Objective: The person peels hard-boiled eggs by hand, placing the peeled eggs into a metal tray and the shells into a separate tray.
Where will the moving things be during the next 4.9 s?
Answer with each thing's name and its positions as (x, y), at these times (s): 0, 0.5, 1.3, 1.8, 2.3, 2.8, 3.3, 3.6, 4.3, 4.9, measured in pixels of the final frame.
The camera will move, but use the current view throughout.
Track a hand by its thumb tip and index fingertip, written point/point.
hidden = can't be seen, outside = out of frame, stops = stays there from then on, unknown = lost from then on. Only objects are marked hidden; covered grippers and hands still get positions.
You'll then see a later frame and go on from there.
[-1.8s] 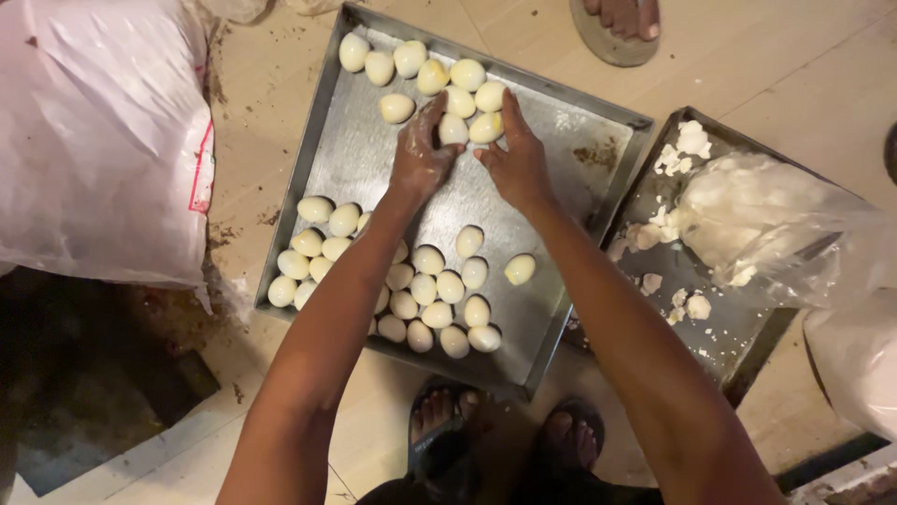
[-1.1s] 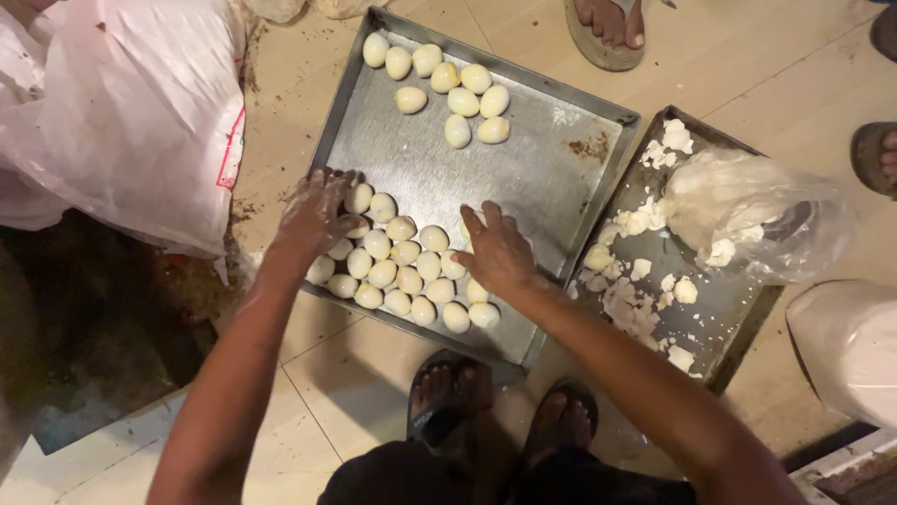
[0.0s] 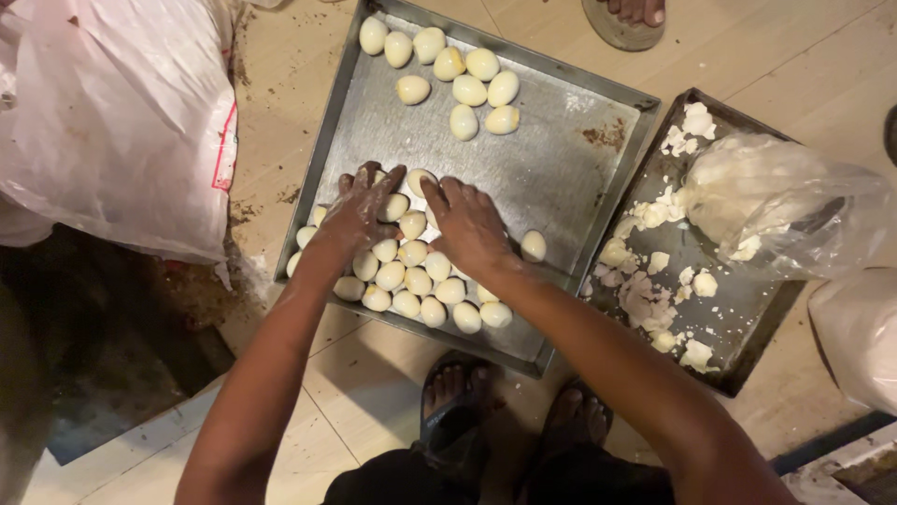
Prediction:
bunch of peeled eggs: (402, 203) (396, 137) (399, 100) stops
bunch of peeled eggs: hidden hidden hidden (474, 258) (474, 258) (492, 250) (514, 193) (553, 134) stops
left hand: (396, 239)/(403, 168) (381, 150)/(366, 106) (382, 144)/(365, 125) (377, 160)/(359, 133) (436, 280)/(451, 238) (474, 263)/(473, 211) (505, 200)/(492, 157) (521, 151)/(507, 125) (502, 172)/(498, 147) (420, 296)/(437, 250)
right hand: (433, 248)/(426, 180) (403, 167)/(438, 109) (420, 166)/(440, 123) (480, 215)/(480, 178) (512, 274)/(501, 211) (503, 263)/(488, 212) (512, 228)/(531, 164) (540, 162)/(581, 104) (535, 186)/(578, 133) (489, 332)/(488, 253)

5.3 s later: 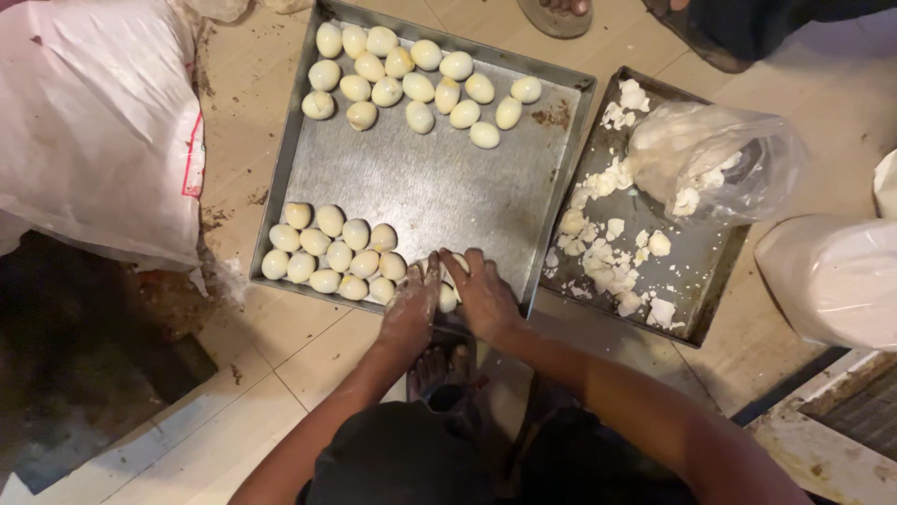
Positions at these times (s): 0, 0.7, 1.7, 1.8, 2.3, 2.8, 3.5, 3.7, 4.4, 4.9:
bunch of peeled eggs: (442, 283) (518, 145) (533, 135) stops
bunch of peeled eggs: (373, 268) (373, 268) (376, 260) (380, 263) (416, 253) (458, 165) (465, 153) stops
bunch of peeled eggs: (310, 268) (310, 268) (310, 268) (310, 268) (310, 268) (310, 268) (324, 255) (325, 252) (329, 258) (346, 261)
left hand: (420, 313)/(432, 256) (488, 192)/(480, 144) (398, 296)/(350, 258) (402, 295)/(354, 255) (423, 286)/(394, 236) (448, 184)/(437, 128) (347, 274)/(305, 227) (347, 278)/(310, 229) (354, 283)/(296, 246) (372, 284)/(322, 243)
right hand: (461, 310)/(442, 252) (551, 159)/(537, 110) (405, 283)/(382, 218) (407, 279)/(381, 222) (436, 268)/(405, 218) (463, 196)/(477, 141) (469, 181)/(476, 149) (434, 199)/(437, 162) (365, 276)/(340, 239) (380, 278)/(363, 248)

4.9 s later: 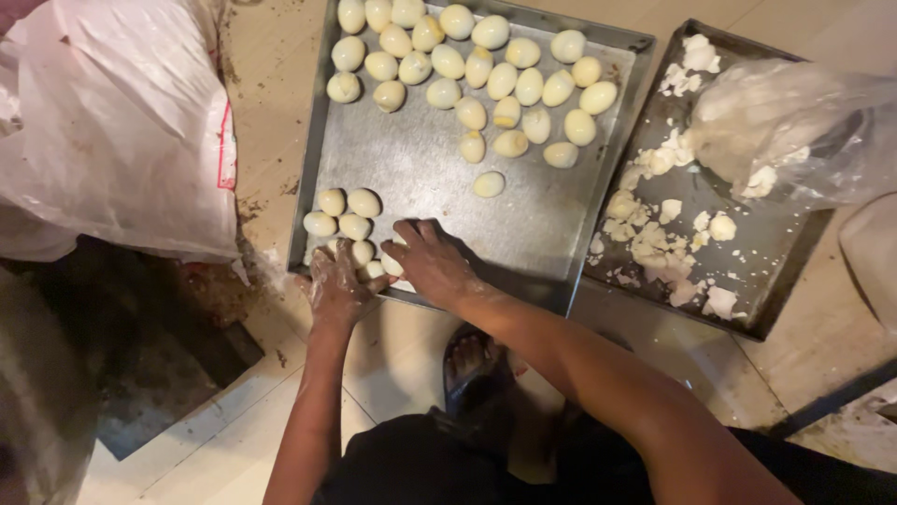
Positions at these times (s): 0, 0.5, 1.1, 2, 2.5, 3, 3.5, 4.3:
bunch of peeled eggs: (367, 260) (413, 252) (432, 189) (430, 141) stops
bunch of peeled eggs: (342, 213) (342, 213) (342, 213) (342, 213) (342, 213) (342, 213) (312, 209) (369, 167)
left hand: (396, 280)/(345, 238) (421, 283)/(395, 227) (437, 220)/(418, 153) (427, 181)/(402, 125) (405, 197)/(375, 144) (409, 195)/(380, 144) (348, 215)/(299, 175) (389, 170)/(366, 139)
right hand: (403, 275)/(385, 245) (432, 275)/(419, 229) (439, 205)/(433, 159) (509, 116)/(487, 76) outside outside (639, 169)/(632, 161) (647, 231)/(626, 202)

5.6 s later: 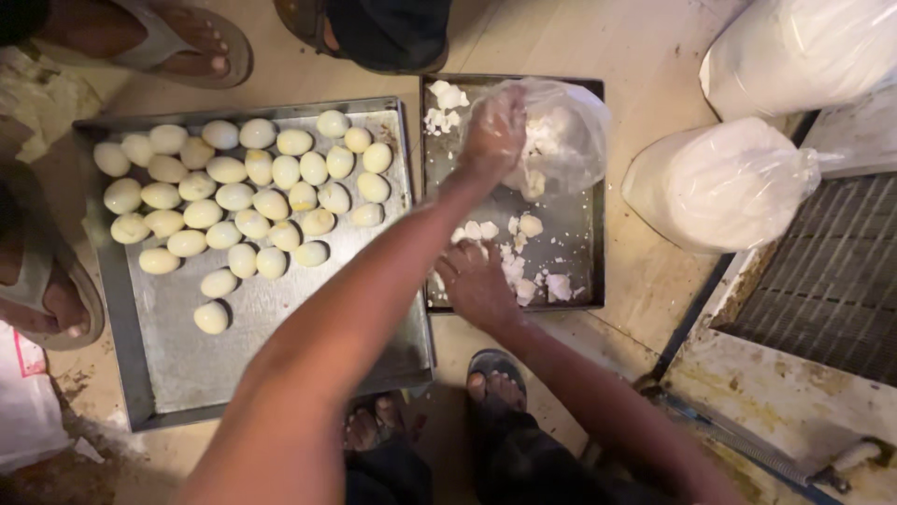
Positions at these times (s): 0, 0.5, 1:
clear plastic bag of eggshells: (541, 136) (513, 148) (504, 174)
handful of eggshell pieces: (491, 262) (504, 263) (545, 272)
left hand: (522, 107)/(513, 90) (506, 125)/(506, 86) (493, 145)/(480, 130)
right hand: (451, 277)/(441, 257) (491, 283)/(491, 245) (537, 263)/(534, 237)

